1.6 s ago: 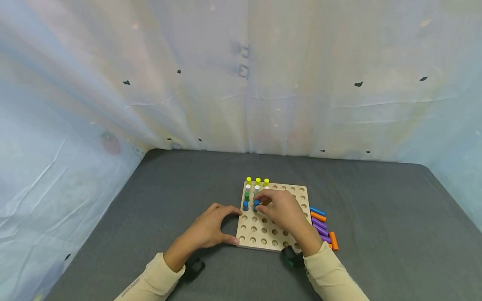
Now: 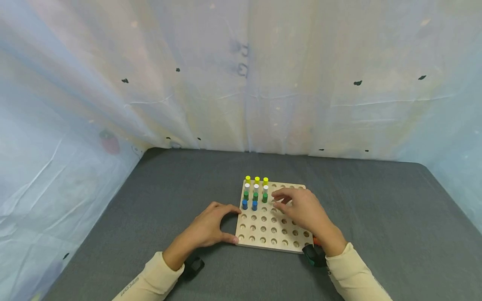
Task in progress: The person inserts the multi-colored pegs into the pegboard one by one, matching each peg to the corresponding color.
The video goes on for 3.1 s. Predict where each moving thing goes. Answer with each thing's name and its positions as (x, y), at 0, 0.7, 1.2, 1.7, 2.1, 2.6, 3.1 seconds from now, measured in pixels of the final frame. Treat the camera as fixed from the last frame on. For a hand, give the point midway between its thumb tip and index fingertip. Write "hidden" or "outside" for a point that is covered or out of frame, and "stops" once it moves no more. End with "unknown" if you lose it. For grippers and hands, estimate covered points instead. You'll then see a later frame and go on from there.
blue peg: (316, 209) (316, 209) (316, 209) (316, 204) (313, 200) (308, 195) (290, 201)
right hand: (271, 203) (326, 195) (317, 204) (311, 206) (310, 201) (304, 197) (287, 203)

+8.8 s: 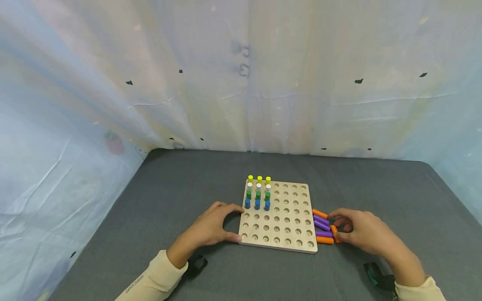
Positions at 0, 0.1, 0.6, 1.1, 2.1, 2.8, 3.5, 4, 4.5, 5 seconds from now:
orange peg: (335, 232) (336, 229) (337, 227) (334, 213) (305, 208) (279, 206) (253, 208) (248, 209) stops
right hand: (329, 230) (330, 229) (332, 227) (329, 217) (300, 211) (274, 210) (247, 211) (243, 211) stops

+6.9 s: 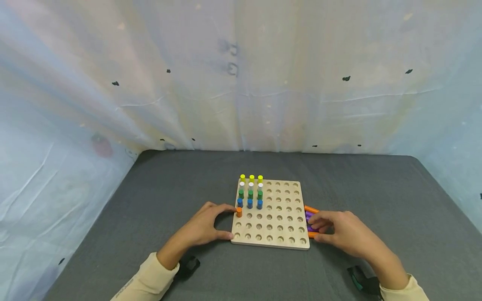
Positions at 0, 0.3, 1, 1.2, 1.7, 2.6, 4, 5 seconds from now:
orange peg: (314, 235) (315, 236) (314, 231) (314, 227) (314, 222) (289, 213) (253, 207) (250, 211)
right hand: (309, 235) (309, 239) (308, 233) (307, 228) (308, 225) (283, 216) (247, 210) (246, 213)

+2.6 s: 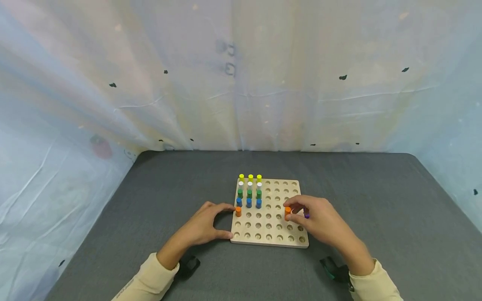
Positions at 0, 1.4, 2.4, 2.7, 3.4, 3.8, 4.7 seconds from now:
orange peg: (288, 212) (252, 206) (250, 210) stops
right hand: (282, 215) (246, 209) (245, 213) (244, 213) (246, 214) (271, 209) (308, 203)

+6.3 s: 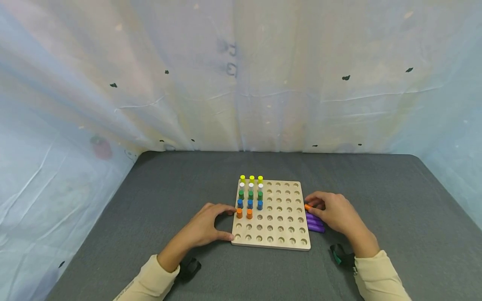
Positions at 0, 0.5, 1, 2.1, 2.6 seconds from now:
orange peg: (309, 207) (309, 205) (310, 198) (273, 204) (262, 209)
right hand: (305, 208) (306, 205) (307, 201) (269, 208) (258, 212)

